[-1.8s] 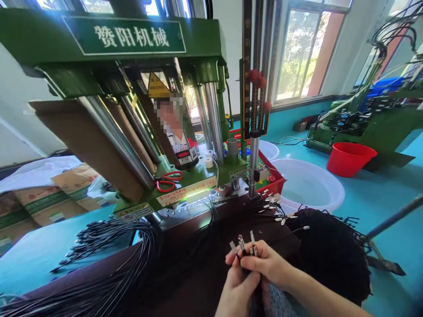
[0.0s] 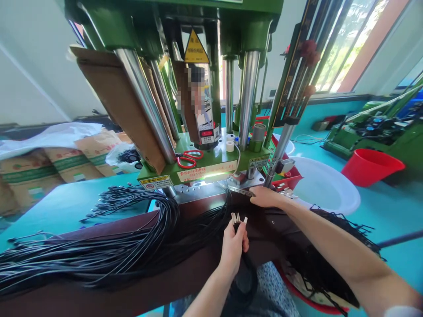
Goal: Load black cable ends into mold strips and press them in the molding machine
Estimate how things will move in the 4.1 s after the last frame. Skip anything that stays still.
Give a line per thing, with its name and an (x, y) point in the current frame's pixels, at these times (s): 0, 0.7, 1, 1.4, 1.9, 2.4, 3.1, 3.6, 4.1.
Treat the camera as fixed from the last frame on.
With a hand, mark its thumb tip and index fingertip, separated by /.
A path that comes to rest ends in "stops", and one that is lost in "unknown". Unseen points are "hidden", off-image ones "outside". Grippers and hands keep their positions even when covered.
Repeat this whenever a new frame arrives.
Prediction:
bunch of black cables with metal plugs: (242, 247) (253, 245) (258, 244) (260, 245) (259, 246) (257, 247) (255, 249) (255, 246) (252, 249)
slotted metal mold strip: (241, 191) (264, 209) (260, 206) (266, 207) (259, 206) (261, 208) (256, 211) (255, 212) (252, 214)
right hand: (254, 201)/(251, 200) (277, 221)/(268, 212) (273, 224)/(265, 214) (281, 225)/(271, 214) (275, 229)/(266, 216) (277, 227)/(266, 217) (274, 228)/(263, 219) (276, 228)/(263, 220) (272, 231)/(261, 222)

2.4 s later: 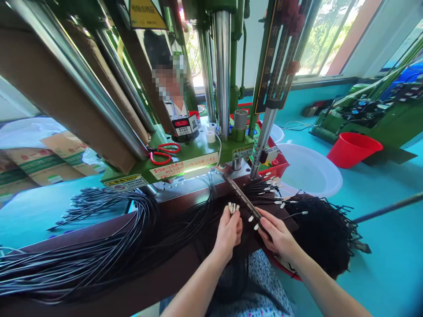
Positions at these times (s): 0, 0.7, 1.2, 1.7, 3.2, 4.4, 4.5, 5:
bunch of black cables with metal plugs: (239, 240) (238, 242) (238, 238) (234, 242) (229, 239) (242, 226) (240, 220) (226, 210)
slotted metal mold strip: (245, 200) (240, 202) (239, 203) (236, 207) (235, 209) (251, 198) (245, 190) (211, 191)
left hand: (240, 207)/(236, 215) (236, 207)/(232, 216) (238, 208)/(233, 216) (230, 205)/(227, 214) (220, 201)/(218, 214) unknown
right hand: (260, 217)/(251, 207) (256, 219)/(248, 210) (258, 219)/(248, 211) (254, 223)/(245, 213) (257, 224)/(246, 215) (266, 210)/(259, 204) (260, 198)/(256, 192) (229, 184)/(223, 185)

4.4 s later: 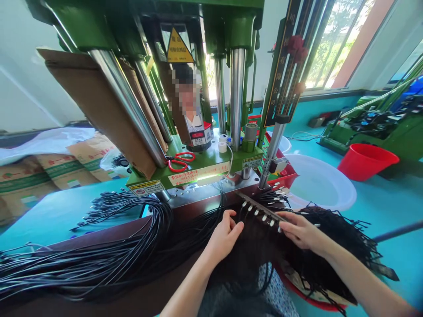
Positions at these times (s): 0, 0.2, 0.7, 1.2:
bunch of black cables with metal plugs: (252, 236) (251, 230) (236, 219) (226, 214)
slotted metal mold strip: (262, 208) (255, 199) (221, 199) (225, 195)
right hand: (277, 220)/(269, 214) (270, 208)/(265, 202) (238, 193)/(232, 194) (236, 189)/(232, 190)

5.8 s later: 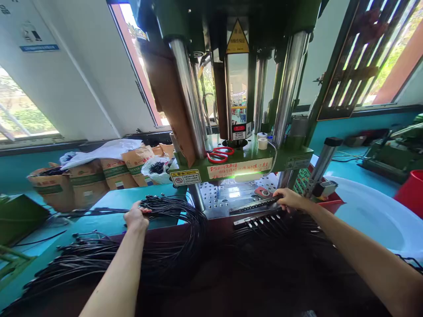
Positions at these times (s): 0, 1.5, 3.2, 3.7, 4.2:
bunch of black cables with metal plugs: (263, 238) (266, 219) (258, 214) stops
slotted metal mold strip: (256, 217) (242, 194) stops
slotted metal mold strip: (254, 206) (246, 213) stops
bunch of black cables with molded ends: (151, 209) (170, 204) stops
left hand: (143, 201)/(139, 204) (285, 216)/(284, 220) (226, 193)/(225, 191) (225, 192)/(225, 188) (231, 185)/(231, 187)
right hand: (277, 204)/(273, 199) (258, 188)/(258, 188) unknown

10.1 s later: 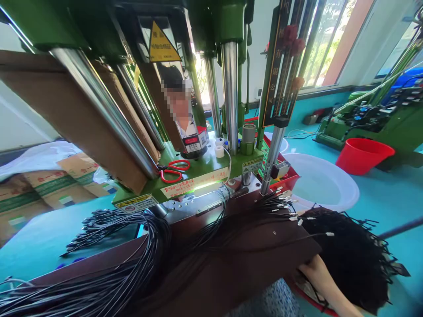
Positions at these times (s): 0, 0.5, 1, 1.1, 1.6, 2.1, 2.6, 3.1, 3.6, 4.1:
bunch of black cables with metal plugs: (261, 214) (261, 214) (261, 214) (261, 214) (268, 219) (272, 219) (316, 239) (316, 232) (337, 231) (318, 229)
right hand: (295, 258)/(294, 250) (294, 257)/(294, 250) (300, 259)/(292, 245) (302, 261)/(294, 245) (326, 296)/(306, 266) (278, 261)/(267, 251) (306, 217)/(298, 208) (309, 225)/(305, 214) (325, 215)/(305, 204) (322, 213)/(310, 214)

